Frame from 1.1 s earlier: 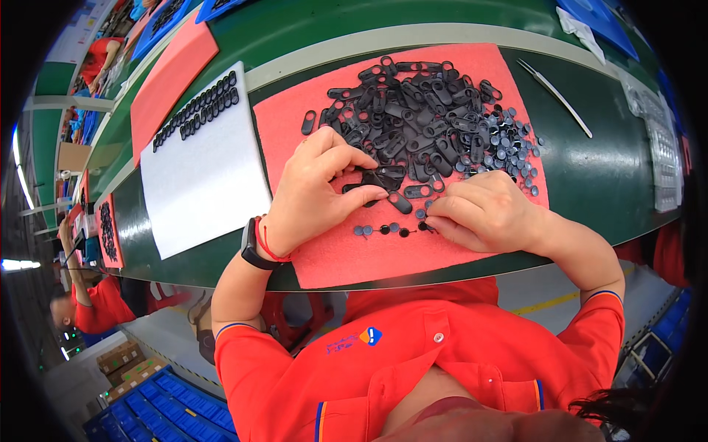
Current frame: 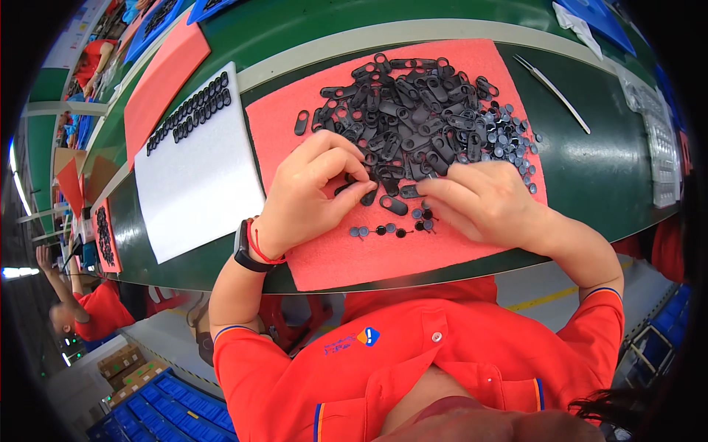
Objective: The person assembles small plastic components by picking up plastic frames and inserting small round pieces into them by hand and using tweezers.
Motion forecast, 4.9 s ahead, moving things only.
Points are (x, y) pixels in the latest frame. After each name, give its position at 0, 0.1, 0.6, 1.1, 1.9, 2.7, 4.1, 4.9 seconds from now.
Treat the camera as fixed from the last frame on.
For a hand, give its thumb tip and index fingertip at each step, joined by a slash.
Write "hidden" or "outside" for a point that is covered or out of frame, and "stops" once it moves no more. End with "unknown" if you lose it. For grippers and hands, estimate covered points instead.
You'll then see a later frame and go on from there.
metal tweezers: (554, 92) (554, 92) (554, 92) (554, 92) (554, 92) (554, 92) (554, 92) (551, 55)
black plastic frame: hidden hidden hidden (411, 160) (386, 149) (432, 164) (425, 171) (409, 140)
left hand: (365, 182)/(357, 175) (361, 175)/(357, 167) (402, 169)/(393, 155) (404, 175)/(401, 150) (388, 154)/(384, 143) (417, 174)/(417, 163) (422, 156)/(417, 176) (409, 146)/(417, 130)
right hand: (443, 200)/(434, 189) (451, 187)/(431, 173) (451, 169)/(444, 155) (469, 146)/(469, 138) (473, 143)/(472, 135) (446, 180)/(457, 169) (441, 184)/(450, 175) (549, 62)/(556, 50)

